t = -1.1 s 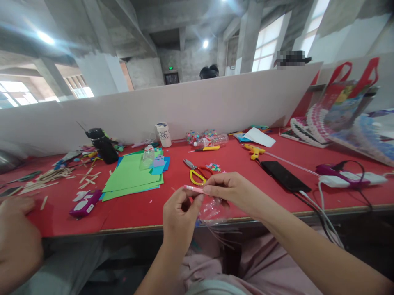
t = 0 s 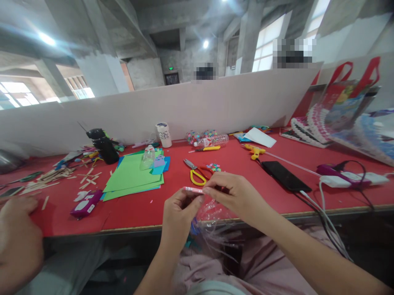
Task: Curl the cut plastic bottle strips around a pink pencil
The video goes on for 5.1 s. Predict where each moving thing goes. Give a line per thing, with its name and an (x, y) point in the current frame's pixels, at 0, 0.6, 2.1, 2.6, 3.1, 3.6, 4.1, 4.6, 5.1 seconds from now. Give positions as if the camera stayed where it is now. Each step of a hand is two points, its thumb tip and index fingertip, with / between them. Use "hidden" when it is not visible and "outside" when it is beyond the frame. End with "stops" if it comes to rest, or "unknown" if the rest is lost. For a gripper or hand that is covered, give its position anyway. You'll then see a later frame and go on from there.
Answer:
pink pencil: (198, 191) (195, 191) (201, 201) (201, 204) (207, 170) (214, 160) (215, 157) (209, 168) (210, 164)
clear plastic bottle top cut into strips: (206, 218) (205, 219) (205, 217) (206, 216) (202, 188) (200, 179) (205, 180) (209, 185) (212, 180)
left hand: (203, 197)/(203, 195) (201, 197)/(200, 197) (203, 202)/(203, 202) (205, 205)/(204, 205) (198, 175)/(196, 180) (197, 165)/(195, 169) (198, 167)/(197, 171) (205, 170)/(205, 175) (207, 178)/(214, 180)
right hand: (204, 189)/(206, 196) (203, 193)/(203, 198) (204, 201)/(206, 204) (212, 202)/(209, 210) (218, 167)/(223, 177) (200, 182)/(200, 181) (222, 178)/(221, 183) (217, 170)/(211, 173) (214, 172)/(214, 181)

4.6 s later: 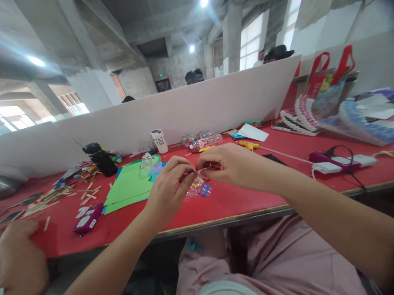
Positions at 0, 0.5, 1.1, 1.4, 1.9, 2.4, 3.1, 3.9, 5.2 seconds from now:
pink pencil: (199, 171) (200, 167) (197, 174) (225, 160) (227, 196) (244, 198) (238, 196) (235, 208) (240, 189)
clear plastic bottle top cut into strips: (201, 188) (203, 182) (203, 191) (202, 191) (215, 190) (229, 189) (222, 191) (215, 198) (194, 197)
left hand: (195, 174)/(196, 178) (199, 181)/(206, 181) (195, 178)/(195, 185) (196, 179)/(194, 185) (201, 181)/(198, 181) (203, 199)/(207, 192) (201, 192)/(202, 184) (217, 211)/(206, 191) (199, 204)/(197, 191)
right hand: (206, 172)/(202, 176) (204, 174)/(206, 183) (207, 170)/(213, 180) (213, 167)/(221, 169) (211, 197)/(217, 189) (225, 195)/(233, 188) (218, 197)/(224, 188) (211, 204)/(218, 194) (245, 186)/(237, 192)

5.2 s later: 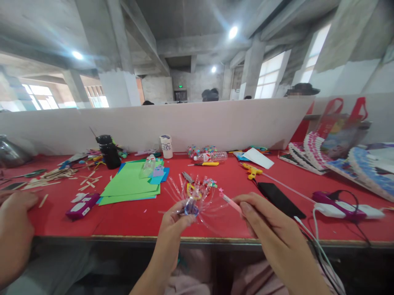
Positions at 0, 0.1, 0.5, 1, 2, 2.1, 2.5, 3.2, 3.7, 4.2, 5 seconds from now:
pink pencil: (238, 208) (234, 207) (233, 195) (218, 206) (193, 200) (191, 203) (185, 203) (187, 200) (185, 206) stops
clear plastic bottle top cut into strips: (191, 206) (191, 207) (190, 207) (194, 210) (190, 204) (187, 203) (183, 210) (187, 210) (188, 210) (185, 209) (184, 210)
left hand: (194, 215)/(195, 202) (195, 214)/(195, 201) (192, 214)/(193, 200) (198, 221)/(200, 207) (192, 209)/(189, 200) (190, 208)/(188, 200) (167, 204)/(166, 196) (182, 207)/(178, 199) (191, 212)/(188, 209) stops
right hand: (243, 206)/(234, 211) (239, 205)/(230, 212) (240, 201)/(233, 200) (225, 208)/(218, 209) (195, 200)/(197, 204) (193, 202)/(195, 205) (189, 203)/(189, 205) (189, 199)/(191, 201) (189, 207)/(189, 209) stops

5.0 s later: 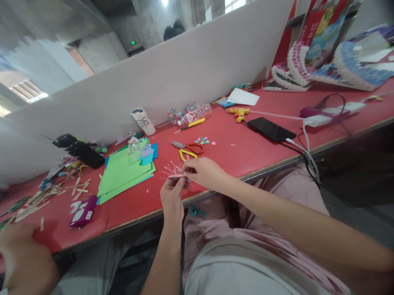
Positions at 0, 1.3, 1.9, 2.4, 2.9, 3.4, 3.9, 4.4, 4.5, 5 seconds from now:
clear plastic bottle top cut into strips: (182, 177) (184, 180) (186, 181) (188, 183) stops

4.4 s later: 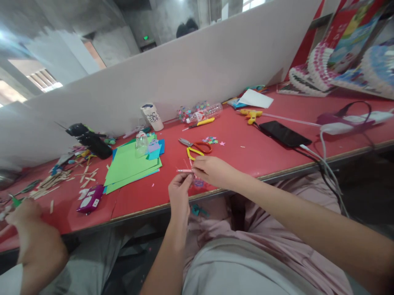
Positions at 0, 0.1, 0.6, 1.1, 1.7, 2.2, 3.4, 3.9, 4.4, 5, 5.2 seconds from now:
pink pencil: (188, 170) (189, 171) (190, 170) (190, 171) (193, 173) (193, 174) (200, 172) stops
clear plastic bottle top cut into strips: (198, 182) (198, 181) (197, 183) (196, 183) (195, 178) (198, 179) (201, 176) (200, 172) stops
left hand: (193, 175)/(193, 174) (193, 175)/(193, 174) (193, 174)/(195, 174) (193, 173)/(193, 173) (195, 175)/(195, 173) (195, 177)/(196, 176) (198, 182)/(199, 182) (197, 182)/(200, 182) (198, 181)/(200, 181) (198, 182)/(199, 183) (199, 183)/(199, 185)
right hand: (194, 171)/(196, 177) (194, 172)/(196, 177) (195, 170)/(200, 177) (195, 171)/(198, 177) (198, 172)/(198, 176) (201, 173)/(200, 175) (205, 176)/(202, 181) stops

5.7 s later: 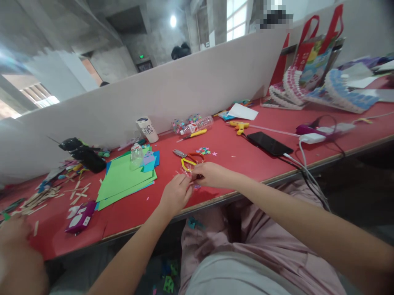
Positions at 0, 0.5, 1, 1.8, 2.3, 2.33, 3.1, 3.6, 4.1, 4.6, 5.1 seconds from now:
pink pencil: (191, 176) (190, 176) (191, 172) (220, 155) (219, 163) (218, 162) (221, 169) (222, 174) (220, 176) (221, 177) (218, 181)
clear plastic bottle top cut into strips: (195, 183) (195, 182) (194, 178) (204, 176) stops
left hand: (192, 184)/(193, 184) (174, 190)/(167, 176) unknown
right hand: (195, 182)/(196, 184) (196, 175)/(195, 176) (196, 172)/(195, 172) (220, 156)/(218, 157) (217, 164)/(218, 166) (217, 164)/(219, 166) (215, 164)/(218, 167) (215, 166)/(218, 169) (212, 169)/(215, 172) (213, 170)/(216, 173) (210, 174)/(212, 177)

